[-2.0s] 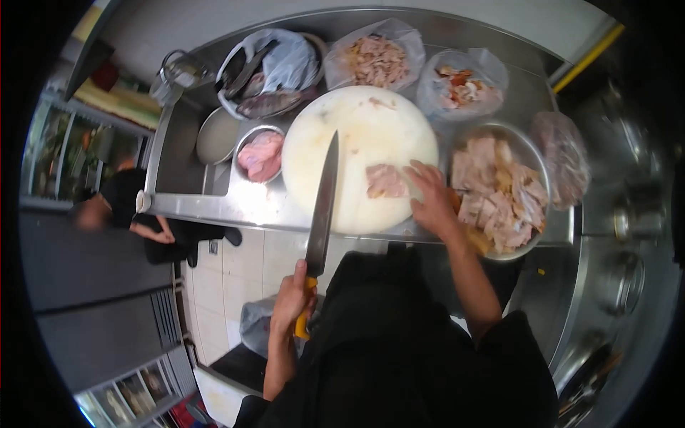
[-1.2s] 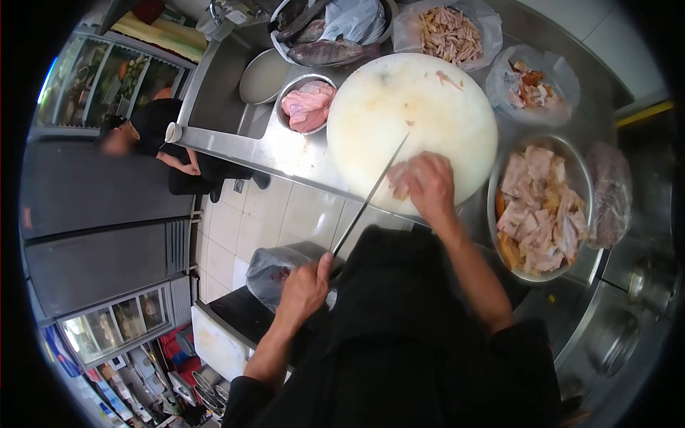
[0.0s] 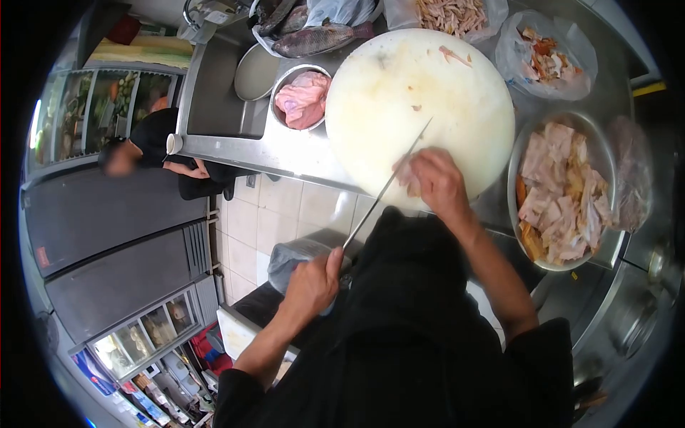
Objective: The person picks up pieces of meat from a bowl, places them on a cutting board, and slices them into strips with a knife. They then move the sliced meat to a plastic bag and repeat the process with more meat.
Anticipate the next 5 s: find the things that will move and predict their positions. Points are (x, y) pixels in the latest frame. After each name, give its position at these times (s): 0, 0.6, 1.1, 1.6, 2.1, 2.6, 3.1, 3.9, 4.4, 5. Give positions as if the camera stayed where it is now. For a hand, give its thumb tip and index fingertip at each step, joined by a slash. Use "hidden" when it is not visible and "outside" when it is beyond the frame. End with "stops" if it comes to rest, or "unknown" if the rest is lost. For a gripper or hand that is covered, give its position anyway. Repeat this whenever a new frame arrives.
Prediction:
long knife with yellow handle: (375, 203) (378, 188) (381, 207) (380, 225) (384, 212) (396, 200) (382, 230) (391, 216) (395, 213) (390, 224)
left hand: (339, 252)/(331, 270) (351, 235)/(344, 254) (358, 254)/(341, 272) (358, 266)/(347, 284) (356, 254)/(348, 277) (376, 248)/(355, 261) (354, 278)/(344, 293) (367, 266)/(352, 280) (362, 261)/(351, 278) (372, 268)/(354, 280)
right hand: (420, 168)/(415, 162) (421, 167)/(417, 161) (423, 163)/(419, 156) (419, 176)/(415, 170) (425, 180)/(422, 170) (423, 178)/(420, 169) (426, 177)/(425, 170) (430, 179)/(428, 172) stops

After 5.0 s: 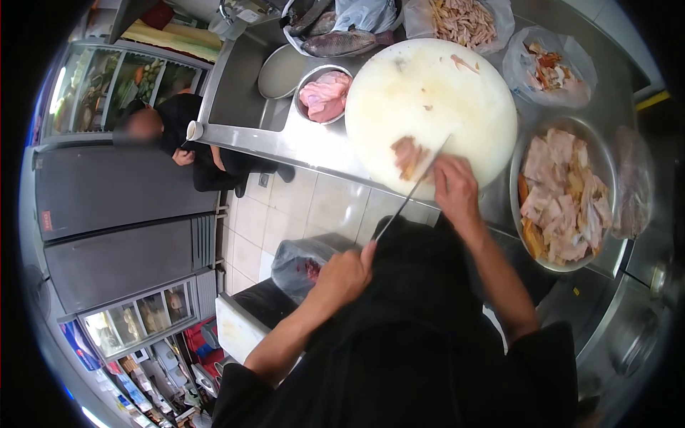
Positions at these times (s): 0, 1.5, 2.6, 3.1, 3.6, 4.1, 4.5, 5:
long knife with yellow handle: (398, 211) (409, 204) (423, 185) (411, 206) (410, 207) (422, 196) (426, 191) (356, 166)
left hand: (378, 250)/(359, 265) (378, 239)/(362, 264) (394, 215)/(378, 237) (380, 245)/(365, 263) (371, 244)/(357, 265) (386, 225)/(370, 251) (400, 226)/(380, 243) (330, 200)/(318, 224)
right hand: (441, 170)/(438, 166) (448, 178)/(448, 165) (451, 174)/(449, 168) (453, 177)/(450, 172) (455, 177)/(453, 171) (455, 178)/(452, 174) (454, 177)/(451, 174) (450, 109)/(446, 97)

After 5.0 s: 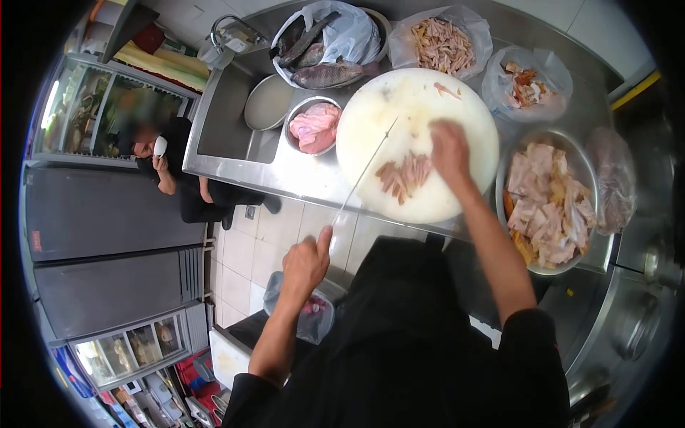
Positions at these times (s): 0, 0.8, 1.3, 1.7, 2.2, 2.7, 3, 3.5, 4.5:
long knife with yellow handle: (350, 195) (352, 221) (313, 225) (343, 221) (377, 172) (400, 110) (375, 143) (347, 166) (327, 224)
flat piece of cooked meat: (405, 175) (392, 177) (405, 176) (395, 165) (411, 113) (426, 43) (425, 33) hidden hidden
left hand: (328, 229)/(315, 253) (330, 248)/(311, 259) (293, 238)/(294, 273) (323, 228)/(318, 264) (353, 180)/(348, 221) (378, 118)/(383, 154) (348, 157)/(357, 198) (321, 192)/(335, 225) (302, 248)/(317, 281)
right hand: (436, 135)/(432, 124) (425, 180)/(410, 162) (411, 170)/(436, 151) (373, 161)/(397, 141) (405, 113)/(406, 99) (417, 31)/(418, 26) (422, 26)/(424, 23) (582, 213)/(584, 202) (556, 256)/(563, 257)

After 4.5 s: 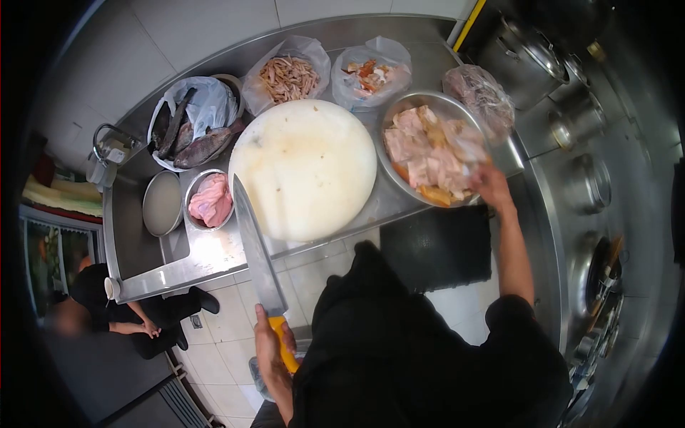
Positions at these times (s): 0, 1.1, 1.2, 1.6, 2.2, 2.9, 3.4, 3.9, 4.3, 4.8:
long knife with yellow handle: (262, 273) (298, 258) (299, 259) (312, 260) (306, 237) (313, 244) (313, 232) (310, 224) (321, 259) (318, 227)
flat piece of cooked meat: (474, 182) (323, 200) (323, 202) (320, 214) (312, 211) (313, 210) stops
left hand: (254, 305)/(284, 328) (298, 305)/(313, 333) (299, 305)/(315, 332) (311, 306)/(321, 332) (306, 276)/(311, 303) (315, 287)/(317, 311) (314, 271)/(318, 304) (306, 257)/(313, 288) (322, 310)/(328, 332) (317, 270)/(323, 295)
right hand: (469, 183)/(476, 180) (332, 207)/(313, 191) (327, 212)/(311, 194) (322, 222)/(314, 208) (325, 217)/(317, 206) (326, 215)/(318, 204) (327, 216)/(321, 208) (330, 213)/(323, 205) stops

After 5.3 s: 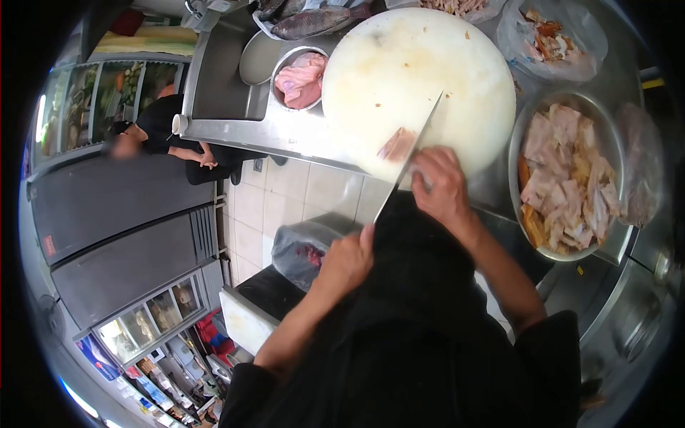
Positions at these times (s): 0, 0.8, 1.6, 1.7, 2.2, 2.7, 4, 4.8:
long knife with yellow handle: (399, 180) (406, 169) (388, 197) (387, 196) (393, 197) (395, 193) (390, 204) (392, 187)
left hand: (371, 231)/(361, 249) (373, 212)/(366, 238) (353, 252)/(346, 275) (353, 252)/(346, 274) (364, 245)/(355, 263) (366, 246)/(352, 260) (350, 249)/(342, 270) (355, 226)/(349, 249)
right hand: (420, 174)/(416, 159) (428, 175)/(423, 165) (432, 166)/(426, 158) (431, 165)/(426, 158) (429, 166)/(423, 157) (431, 166)/(426, 158) (443, 166)/(438, 163) (441, 168)/(435, 160)

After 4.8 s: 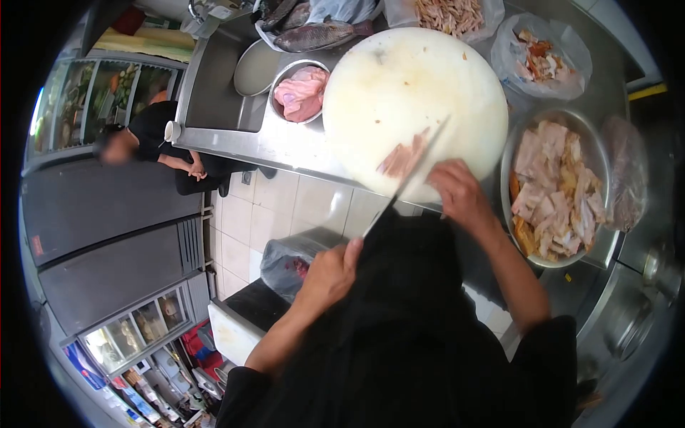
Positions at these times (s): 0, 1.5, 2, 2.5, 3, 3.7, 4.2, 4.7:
long knife with yellow handle: (392, 201) (389, 118) (389, 87) (354, 127) (341, 172) (316, 201) (340, 208) (353, 204)
flat piece of cooked meat: (405, 158) (428, 53) (450, 2) hidden hidden hidden hidden hidden
small pink piece of cooked meat: hidden hidden hidden hidden hidden (564, 185) (425, 151) (412, 155)
left hand: (357, 239)/(349, 262) (365, 121)/(360, 169) (355, 106)/(356, 153) (322, 148)/(330, 191) (308, 192)/(316, 232) (291, 225)/(308, 257) (316, 241)/(326, 276) (325, 249)/(328, 275)
right hand: (438, 183)/(433, 175) (431, 38)/(430, 27) outside (583, 159)/(585, 147) (557, 219)/(567, 220) (566, 175)/(568, 162) (445, 170)/(436, 150) (438, 167)/(421, 142)

